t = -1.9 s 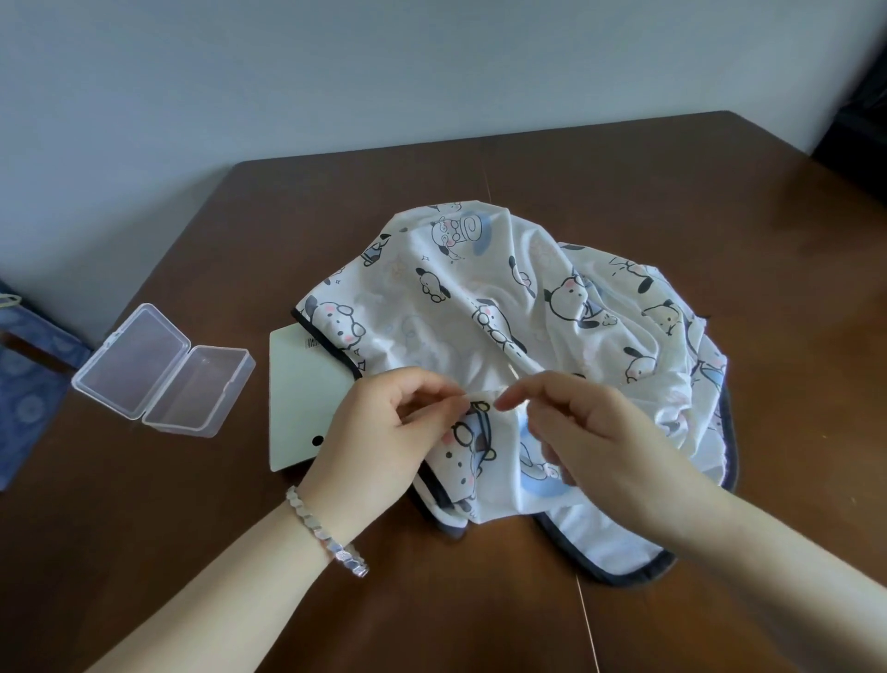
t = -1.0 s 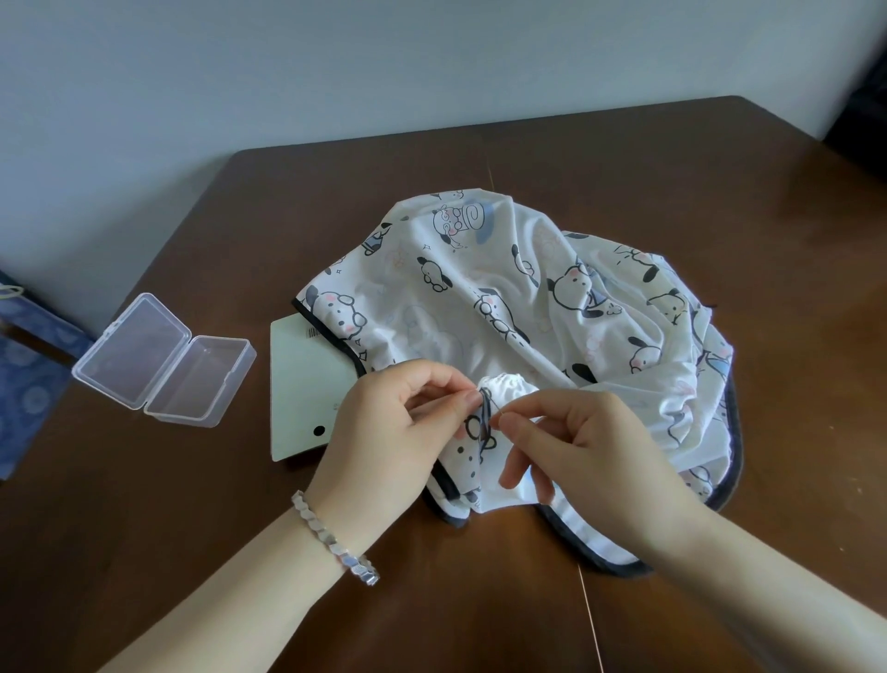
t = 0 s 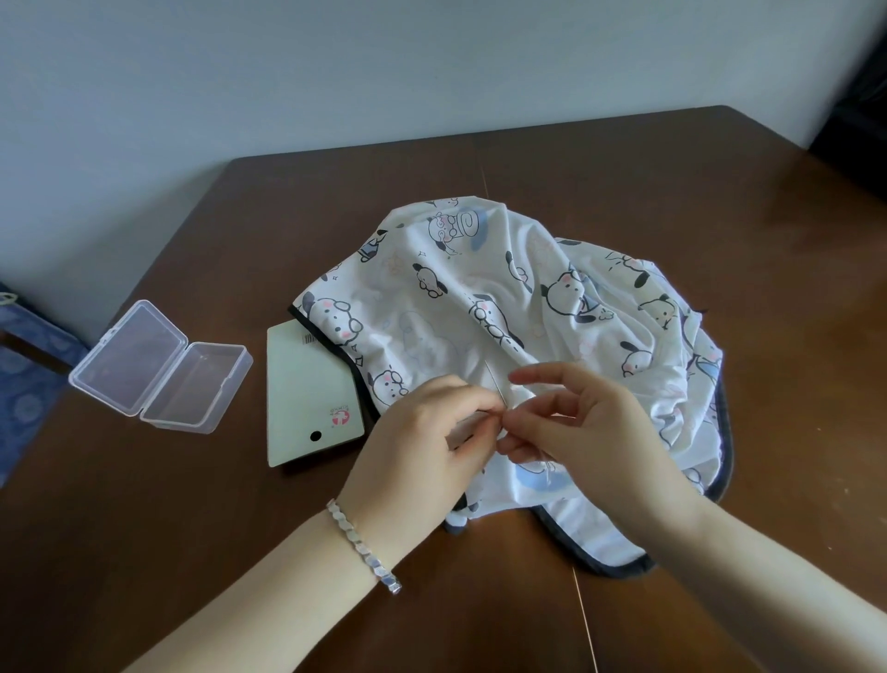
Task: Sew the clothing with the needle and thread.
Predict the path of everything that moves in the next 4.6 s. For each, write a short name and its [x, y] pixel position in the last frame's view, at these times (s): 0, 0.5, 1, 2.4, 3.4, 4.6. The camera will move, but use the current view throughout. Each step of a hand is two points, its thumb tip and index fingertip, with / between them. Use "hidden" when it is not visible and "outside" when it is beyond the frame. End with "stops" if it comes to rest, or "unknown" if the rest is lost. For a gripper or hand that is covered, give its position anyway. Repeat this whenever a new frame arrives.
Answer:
sewing needle with white thread: [496, 389] [533, 370] [545, 287] [551, 326] [523, 357] [526, 340]
left hand: [498, 412]/[509, 412] [520, 412]/[526, 408] [501, 386]/[505, 398] [472, 378]/[478, 390] [454, 396]/[442, 372] [442, 371]/[425, 381]
right hand: [501, 419]/[499, 385] [529, 370]/[519, 379] [547, 276]/[545, 290] [547, 331]/[548, 347] [511, 380]/[534, 399] [513, 361]/[538, 378]

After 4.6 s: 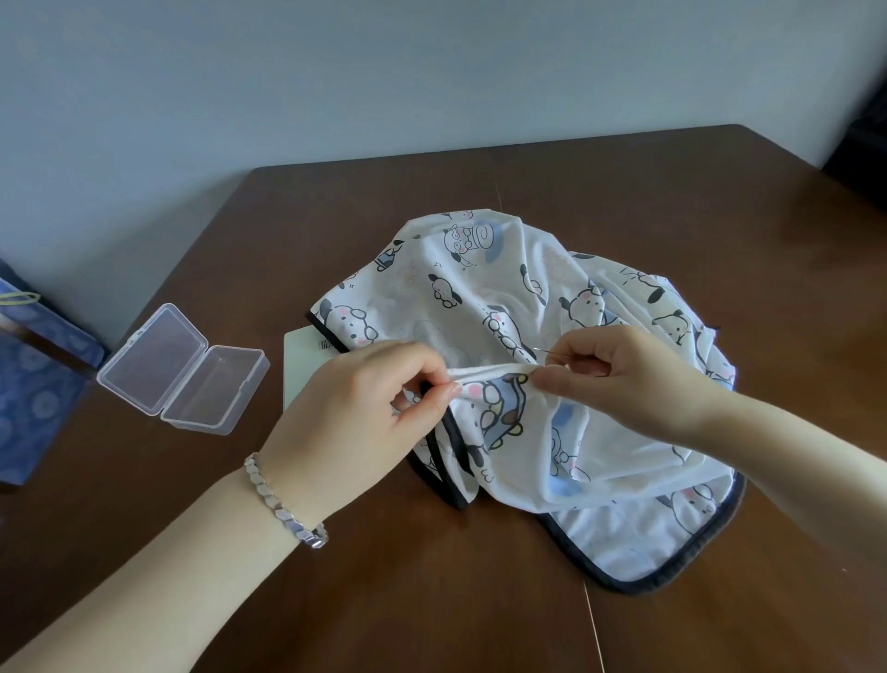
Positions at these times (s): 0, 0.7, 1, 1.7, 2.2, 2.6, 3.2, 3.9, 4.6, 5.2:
sewing needle with white thread: [541, 352] [541, 347] [541, 352] [552, 373] [537, 382] [517, 379] [512, 394] [518, 399] [514, 401] [622, 272]
left hand: [460, 381]/[442, 390] [443, 388]/[444, 372] [470, 397]/[499, 399] [504, 405]/[504, 399] [500, 396]/[498, 392] [499, 405]/[501, 398] [502, 409]/[509, 403] [534, 408]/[520, 403] [526, 401]/[508, 401] [518, 384]/[503, 390]
right hand: [528, 373]/[552, 390] [530, 368]/[552, 382] [530, 379]/[559, 393] [540, 392]/[541, 380] [554, 363]/[534, 389] [535, 363]/[513, 376] [530, 374]/[502, 388] [531, 395]/[505, 379] [509, 413]/[515, 413] [603, 271]/[603, 269]

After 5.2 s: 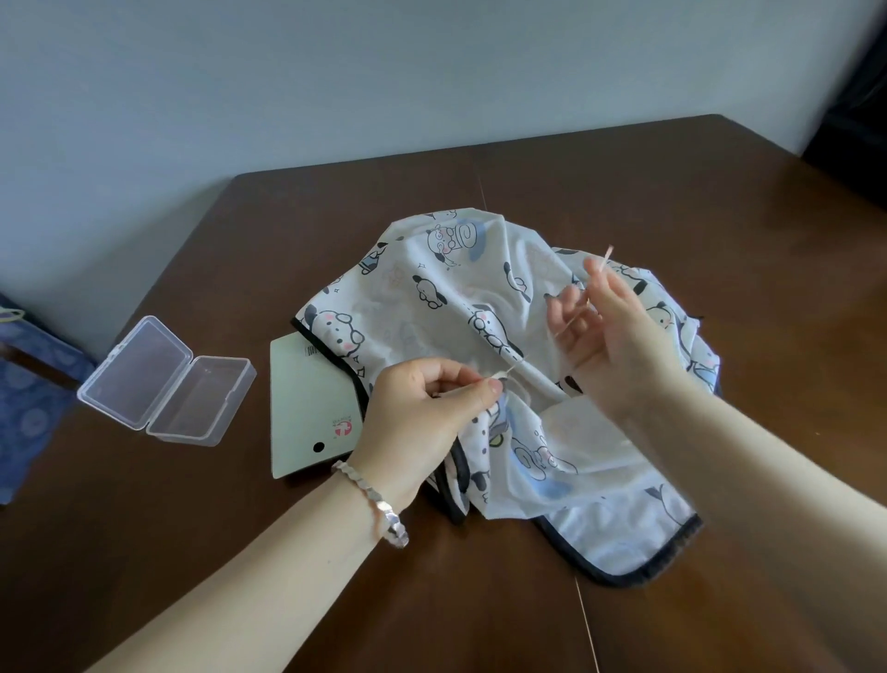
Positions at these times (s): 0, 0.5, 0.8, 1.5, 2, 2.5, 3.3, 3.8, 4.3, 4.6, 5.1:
sewing needle with white thread: [601, 266] [620, 270] [483, 359] [561, 323] [475, 398] [471, 403] [468, 411] [460, 419] [462, 396] [476, 399] [496, 381]
left hand: [502, 383]/[487, 389] [456, 369]/[448, 380] [467, 373]/[455, 382] [456, 371]/[444, 378] [445, 378]/[451, 370] [452, 380]/[460, 376] [445, 393]/[454, 391] [445, 404]/[442, 402] [459, 405]/[464, 382] [466, 400]/[470, 398] [499, 416]/[503, 416]
right hand: [583, 266]/[582, 264] [643, 274]/[629, 263] [472, 376]/[476, 372] [571, 323]/[558, 339] [482, 396]/[474, 408] [479, 403]/[467, 421] [477, 415]/[464, 434] [462, 422]/[453, 443] [467, 406]/[453, 418] [481, 422]/[476, 407] [490, 386]/[497, 394]

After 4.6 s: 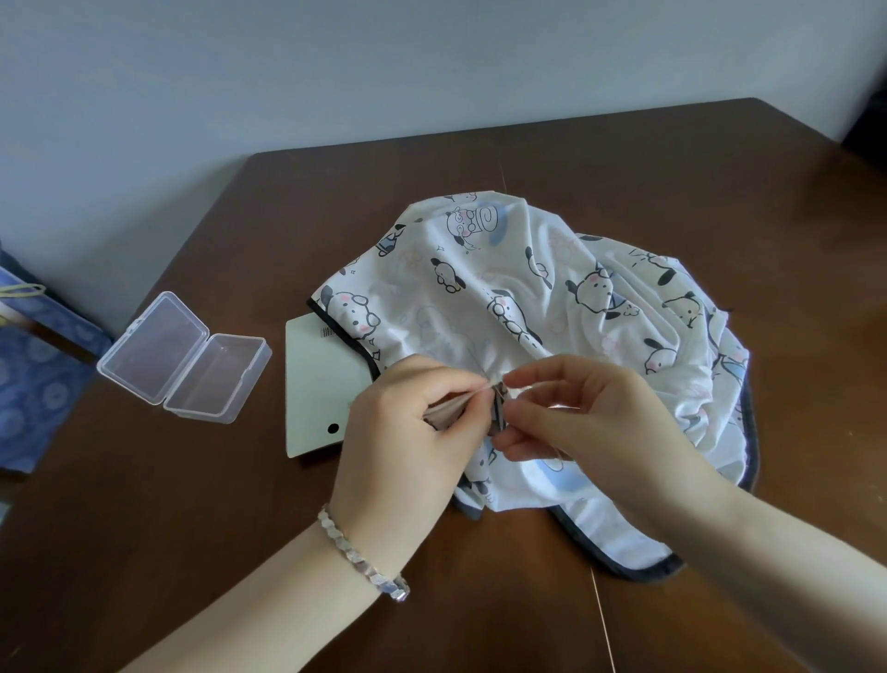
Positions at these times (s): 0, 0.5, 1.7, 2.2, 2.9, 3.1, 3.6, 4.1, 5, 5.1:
sewing needle with white thread: [498, 384] [519, 367] [486, 355] [534, 331] [537, 305] [510, 342] [493, 363] [490, 369] [497, 383] [493, 376]
left hand: [488, 385]/[490, 384] [522, 402]/[524, 403] [503, 374]/[492, 384] [500, 375]/[498, 386] [504, 385]/[501, 374] [491, 396]/[484, 380] [480, 394]/[485, 391] [483, 393]/[491, 389] [493, 398]/[505, 392] [502, 398]/[503, 381]
right hand: [502, 408]/[498, 393] [512, 372]/[520, 380] [507, 337]/[482, 362] [539, 333]/[534, 356] [550, 311]/[529, 305] [542, 343]/[503, 338] [525, 351]/[491, 351] [521, 359]/[489, 363] [506, 387]/[491, 386] [502, 384]/[496, 377]

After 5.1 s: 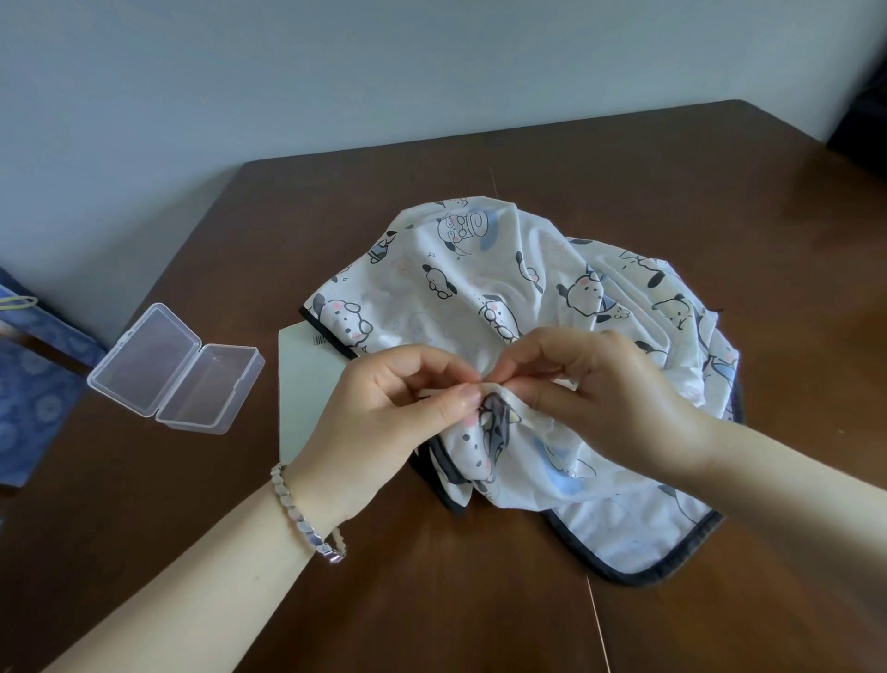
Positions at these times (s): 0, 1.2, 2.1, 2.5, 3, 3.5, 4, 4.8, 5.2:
sewing needle with white thread: [482, 383] [560, 276] [504, 347] [582, 325] [517, 376] [464, 402] [465, 406] [478, 400] [492, 382]
left hand: [491, 405]/[492, 387] [471, 380]/[466, 385] [462, 379]/[457, 382] [444, 365]/[443, 374] [439, 371]/[446, 372] [444, 377]/[447, 378] [449, 378]/[456, 380] [462, 388]/[469, 386] [494, 406]/[501, 399]
right hand: [491, 390]/[485, 384] [572, 279]/[563, 288] [484, 364]/[505, 375] [575, 327]/[589, 348] [525, 369]/[520, 388] [467, 396]/[461, 421] [468, 399]/[462, 424] [481, 420]/[455, 402] [485, 399]/[467, 391]

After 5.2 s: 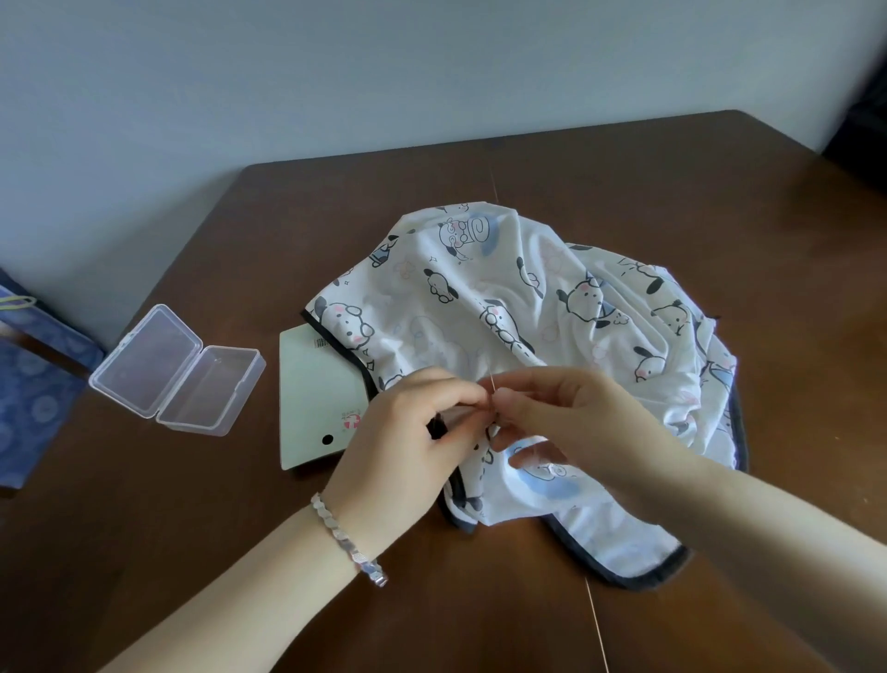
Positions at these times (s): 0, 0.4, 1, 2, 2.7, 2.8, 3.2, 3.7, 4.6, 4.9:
sewing needle with white thread: [493, 386] [535, 335] [609, 273] [523, 344] [500, 375] [498, 377] [495, 388] [488, 407] [493, 393] [497, 397]
left hand: [495, 409]/[502, 402] [499, 428]/[505, 432] [464, 395]/[465, 405] [479, 392]/[476, 406] [472, 405]/[475, 407] [471, 405]/[474, 408] [471, 406]/[476, 408] [482, 409]/[483, 413] [501, 409]/[507, 402] [500, 402]/[496, 405]
right hand: [487, 402]/[469, 395] [540, 333]/[539, 333] [622, 272]/[611, 272] [507, 343]/[526, 369] [503, 364]/[505, 388] [500, 368]/[507, 391] [495, 375]/[506, 397] [494, 388]/[492, 405] [501, 385]/[479, 369] [475, 407]/[470, 371]

